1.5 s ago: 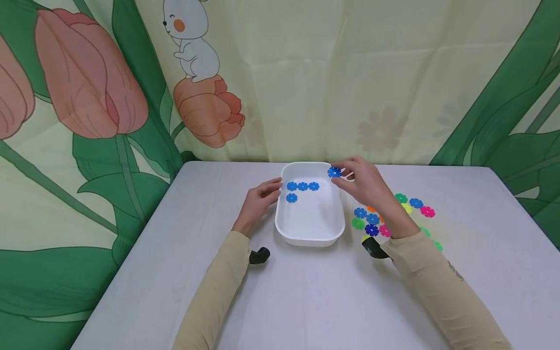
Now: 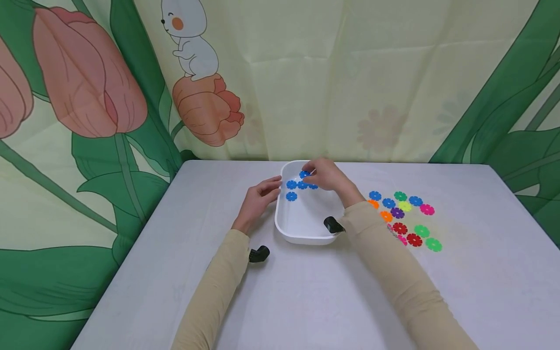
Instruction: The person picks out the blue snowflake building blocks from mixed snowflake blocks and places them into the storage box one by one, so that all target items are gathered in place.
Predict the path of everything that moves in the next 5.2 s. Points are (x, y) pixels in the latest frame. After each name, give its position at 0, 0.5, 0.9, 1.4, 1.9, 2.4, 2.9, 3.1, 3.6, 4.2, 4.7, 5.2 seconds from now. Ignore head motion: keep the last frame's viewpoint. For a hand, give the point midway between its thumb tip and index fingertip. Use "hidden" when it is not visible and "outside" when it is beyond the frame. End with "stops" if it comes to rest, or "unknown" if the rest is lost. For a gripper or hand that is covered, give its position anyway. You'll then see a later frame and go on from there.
blue snowflake block: (304, 175) (303, 181) (303, 191) (302, 195) stops
right hand: (306, 176) (304, 183) (304, 191) (304, 196) (304, 196) (304, 197) (304, 197) (304, 195) (302, 179) (342, 167) (367, 197) (375, 213)

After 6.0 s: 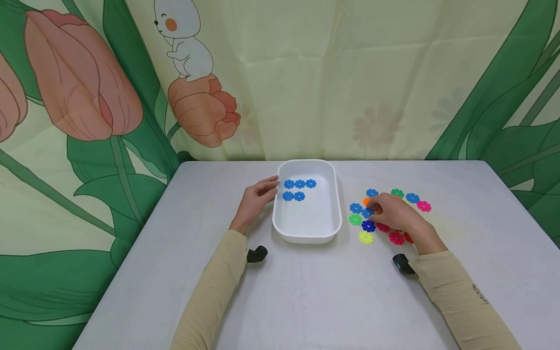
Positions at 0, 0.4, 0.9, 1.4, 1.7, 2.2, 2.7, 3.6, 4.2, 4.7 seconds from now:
blue snowflake block: (368, 213) (368, 213) (368, 213) (368, 212) (368, 212) (369, 213) (369, 207) (366, 195) (359, 182) (336, 162)
right hand: (372, 216) (372, 216) (371, 215) (371, 216) (370, 217) (369, 218) (369, 211) (367, 198) (360, 184) (337, 163)

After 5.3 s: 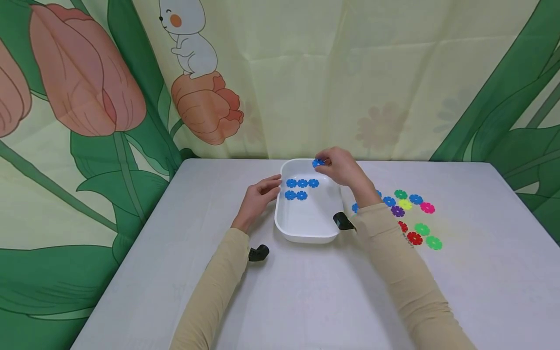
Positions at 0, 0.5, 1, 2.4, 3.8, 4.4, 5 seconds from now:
blue snowflake block: (318, 163) (314, 171) (313, 175) (312, 194) stops
right hand: (319, 164) (315, 172) (315, 176) (316, 194) stops

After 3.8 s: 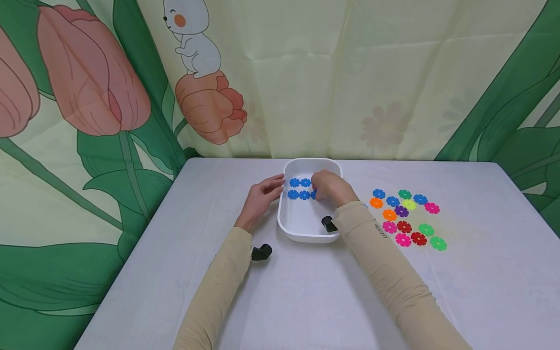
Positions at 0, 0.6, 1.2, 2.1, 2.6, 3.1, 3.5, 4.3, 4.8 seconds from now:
right hand: (320, 196) (320, 196) (319, 194) (343, 167) (372, 178) (376, 197) (372, 203) (366, 212) (368, 214)

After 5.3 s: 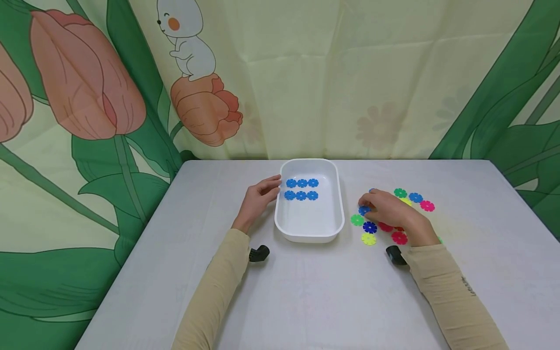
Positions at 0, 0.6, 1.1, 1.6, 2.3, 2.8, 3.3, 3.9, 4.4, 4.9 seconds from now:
blue snowflake block: (364, 210) (364, 211) (365, 210) (365, 210) (367, 208) (368, 205) (361, 193) (338, 182) (316, 168) (305, 169)
right hand: (365, 214) (365, 215) (366, 214) (365, 214) (366, 213) (367, 209) (361, 198) (339, 186) (317, 170) (305, 171)

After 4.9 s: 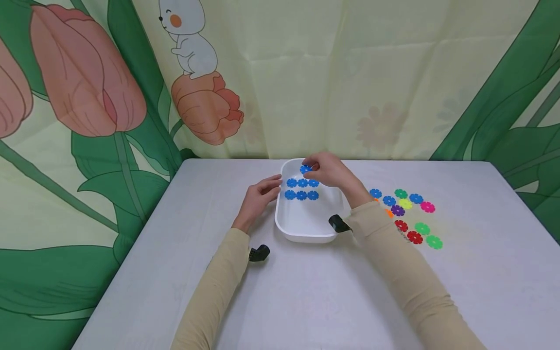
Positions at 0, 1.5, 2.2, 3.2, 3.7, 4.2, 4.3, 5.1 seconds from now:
blue snowflake block: (306, 169) (296, 211) (296, 209) (291, 204) stops
right hand: (306, 171) (296, 206) (297, 209) (293, 205) (292, 205) (292, 205) (292, 205) (292, 196)

